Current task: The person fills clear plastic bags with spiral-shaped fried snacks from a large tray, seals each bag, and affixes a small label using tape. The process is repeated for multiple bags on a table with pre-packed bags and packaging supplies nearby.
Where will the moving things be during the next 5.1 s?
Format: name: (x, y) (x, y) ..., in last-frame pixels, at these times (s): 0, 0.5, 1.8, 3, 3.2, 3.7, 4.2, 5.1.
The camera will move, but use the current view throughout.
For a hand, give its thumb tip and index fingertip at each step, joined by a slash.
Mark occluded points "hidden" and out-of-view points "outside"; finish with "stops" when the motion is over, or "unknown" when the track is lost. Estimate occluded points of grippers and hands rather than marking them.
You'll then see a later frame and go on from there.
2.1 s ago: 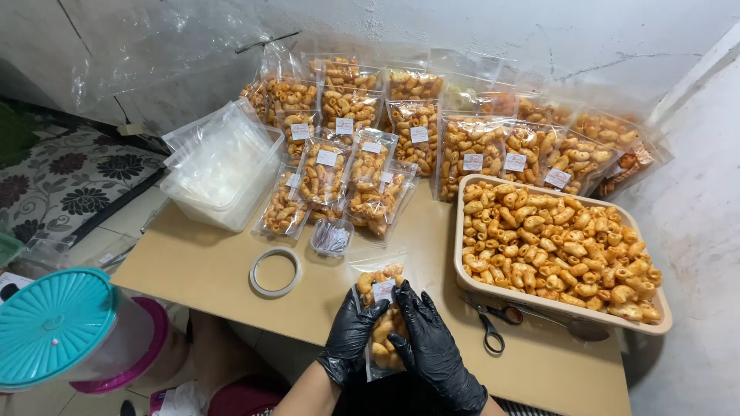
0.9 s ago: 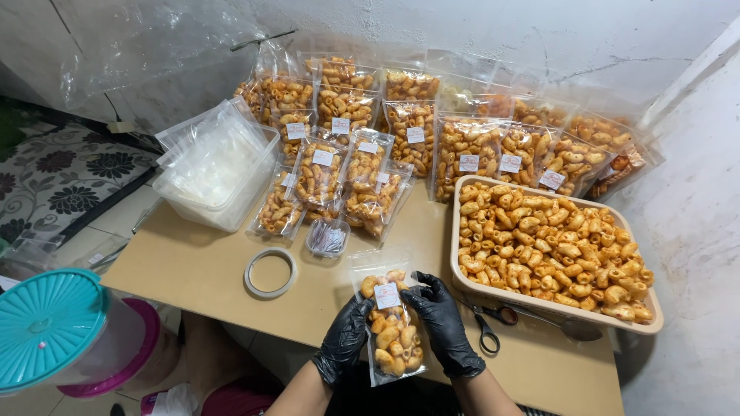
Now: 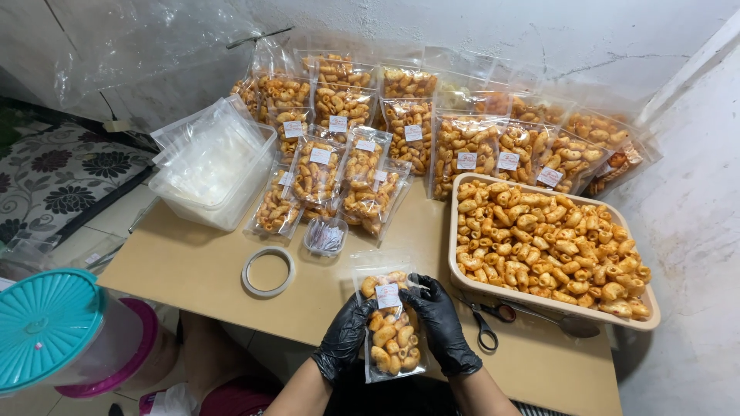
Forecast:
labeled clear bag of snacks: (390, 319) (398, 299) (421, 246) (422, 238) stops
unlabeled clear zip bag: hidden hidden hidden hidden hidden (208, 161) (204, 136) (393, 310)
left hand: (375, 302)/(385, 292) (408, 354)/(373, 290) (407, 283)/(396, 255) (244, 257)/(244, 251) (239, 235)/(227, 227) (195, 174)/(170, 167) (161, 150)/(164, 147) (448, 365)/(456, 270)
right hand: (403, 293)/(408, 277) (415, 278)/(415, 271) (447, 325)/(460, 298) (443, 326)/(454, 300) (443, 327)/(454, 301) (441, 330)/(455, 301) (442, 328)/(454, 301) (448, 327)/(444, 300)

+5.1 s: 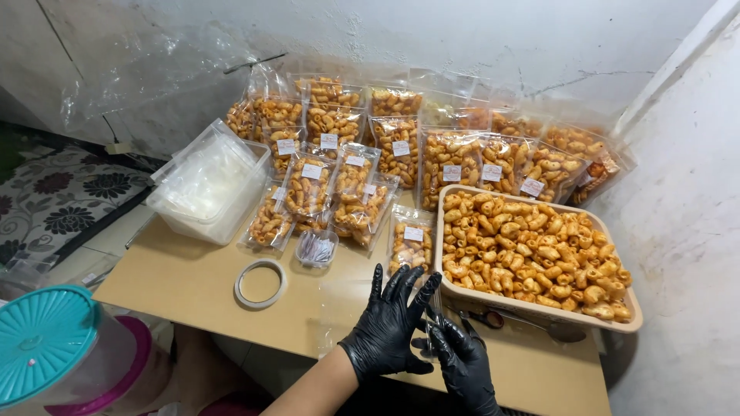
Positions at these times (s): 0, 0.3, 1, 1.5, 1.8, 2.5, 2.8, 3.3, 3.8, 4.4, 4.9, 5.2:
unlabeled clear zip bag: (379, 318) (393, 319) (400, 322) (398, 323) (390, 314) (403, 307) (403, 305) (390, 325) (391, 325) (396, 324) (406, 307) (407, 302)
left hand: (434, 371)/(438, 276) (439, 364)/(438, 275) (451, 372)/(444, 279) (446, 377)/(446, 281) (446, 388)/(449, 289) (420, 345)/(420, 333) (429, 341)/(425, 345) (430, 352)/(420, 359) (436, 368)/(435, 292) (423, 354)/(427, 292) (431, 329)/(417, 273) (430, 325)/(417, 271)
right hand: (433, 333)/(430, 307) (449, 324)/(433, 310) (453, 320)/(427, 315) (444, 323)/(422, 324) (430, 337)/(425, 321) (428, 352)/(415, 326) (424, 358)/(425, 308) (433, 336)/(434, 303) (442, 330)/(460, 301) (435, 345)/(426, 347) (555, 266)/(571, 257) (555, 257)/(563, 242)

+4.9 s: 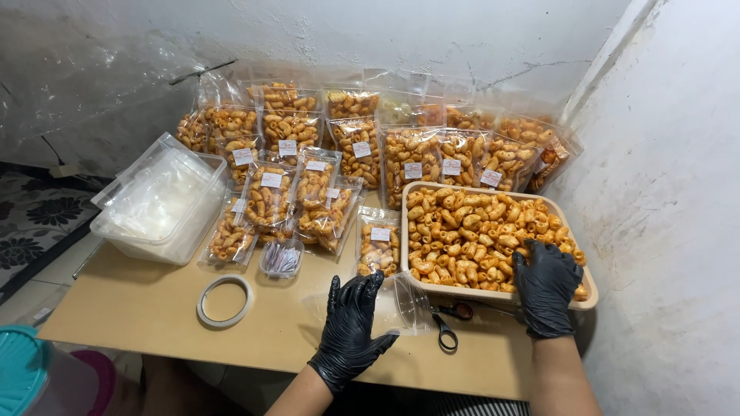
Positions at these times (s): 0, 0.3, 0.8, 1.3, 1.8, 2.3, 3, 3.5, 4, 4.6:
unlabeled clear zip bag: (372, 310) (374, 304) (373, 303) (371, 301) (366, 302) (361, 299) (364, 292) (365, 291) (369, 292) (371, 294)
left hand: (400, 329)/(381, 275) (399, 325)/(382, 273) (400, 325)/(379, 272) (397, 322)/(374, 271) (395, 323)/(370, 272) (391, 320)/(363, 267) (393, 313)/(368, 262) (392, 313)/(366, 260) (397, 314)/(370, 261) (400, 315)/(373, 264)
right hand: (516, 253)/(530, 243) (512, 245)/(519, 231) (444, 290)/(435, 281) (495, 254)/(502, 240) (411, 295)/(399, 285) (476, 233)/(480, 211) (405, 281)/(409, 272) (543, 228)/(550, 214) (498, 236)/(500, 212) (433, 269)/(433, 257)

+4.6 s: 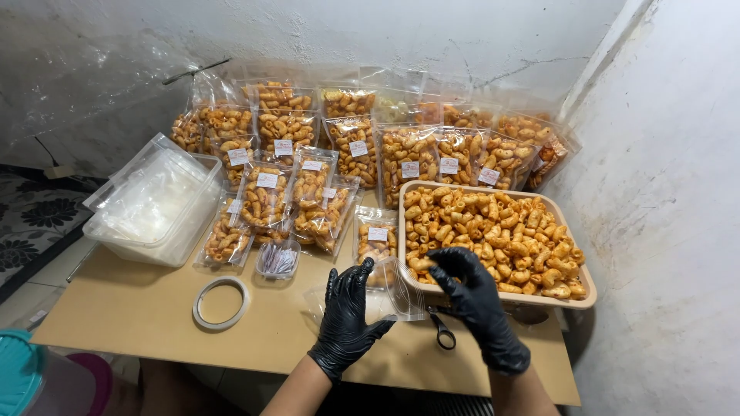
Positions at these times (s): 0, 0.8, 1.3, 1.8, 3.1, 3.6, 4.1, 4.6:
right hand: (430, 270)/(430, 257) (492, 248)/(491, 230) (434, 277)/(439, 267) (511, 255)/(515, 226) (461, 259)/(465, 229) (410, 297)/(414, 286) (438, 242)/(438, 219) (425, 261)/(427, 253)

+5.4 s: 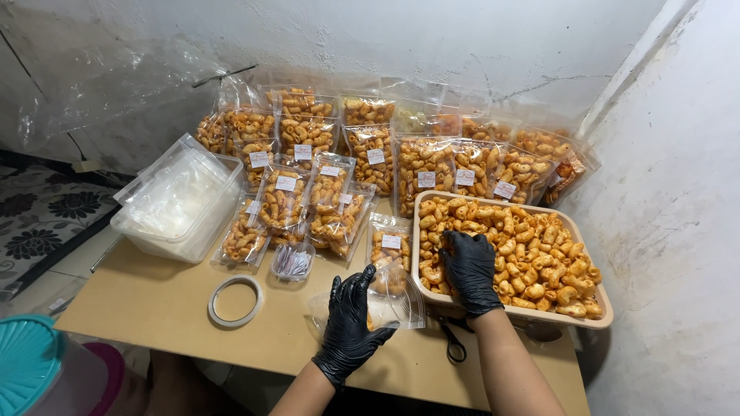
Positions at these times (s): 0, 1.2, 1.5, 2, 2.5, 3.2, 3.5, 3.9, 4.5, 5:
right hand: (443, 251)/(448, 235) (416, 295)/(407, 286) (480, 278)/(475, 264) (560, 275)/(567, 263) (483, 243)/(482, 229) (497, 279)/(516, 255) (522, 269)/(526, 256) (418, 301)/(426, 289) (492, 253)/(509, 247) (503, 247)/(508, 245)

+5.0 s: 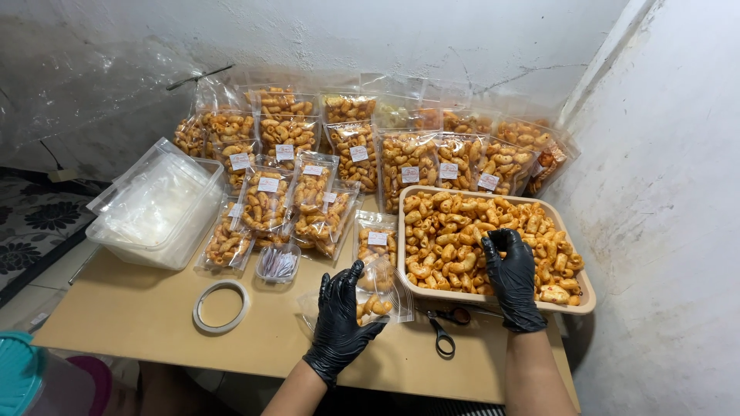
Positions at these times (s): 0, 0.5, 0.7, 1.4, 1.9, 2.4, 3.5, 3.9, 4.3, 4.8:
unlabeled clear zip bag: (362, 298) (363, 300) (371, 297) (381, 311) (374, 321) (355, 295) (373, 300) stops
left hand: (387, 315)/(361, 266) (396, 316)/(366, 265) (395, 330)/(359, 259) (390, 331)/(392, 307) (374, 314)/(376, 282) (385, 309)/(328, 271) (393, 326)/(356, 263) (389, 323)/(353, 263) (386, 323)/(354, 264) (387, 320)/(359, 261)
right hand: (485, 238)/(490, 236) (395, 296)/(379, 289) (395, 289)/(390, 283) (385, 272)/(388, 272) (378, 282)/(379, 278) (368, 290)/(366, 289) (435, 265)/(446, 258) (444, 249)/(439, 245) (452, 245)/(444, 230) (453, 247)/(433, 229)

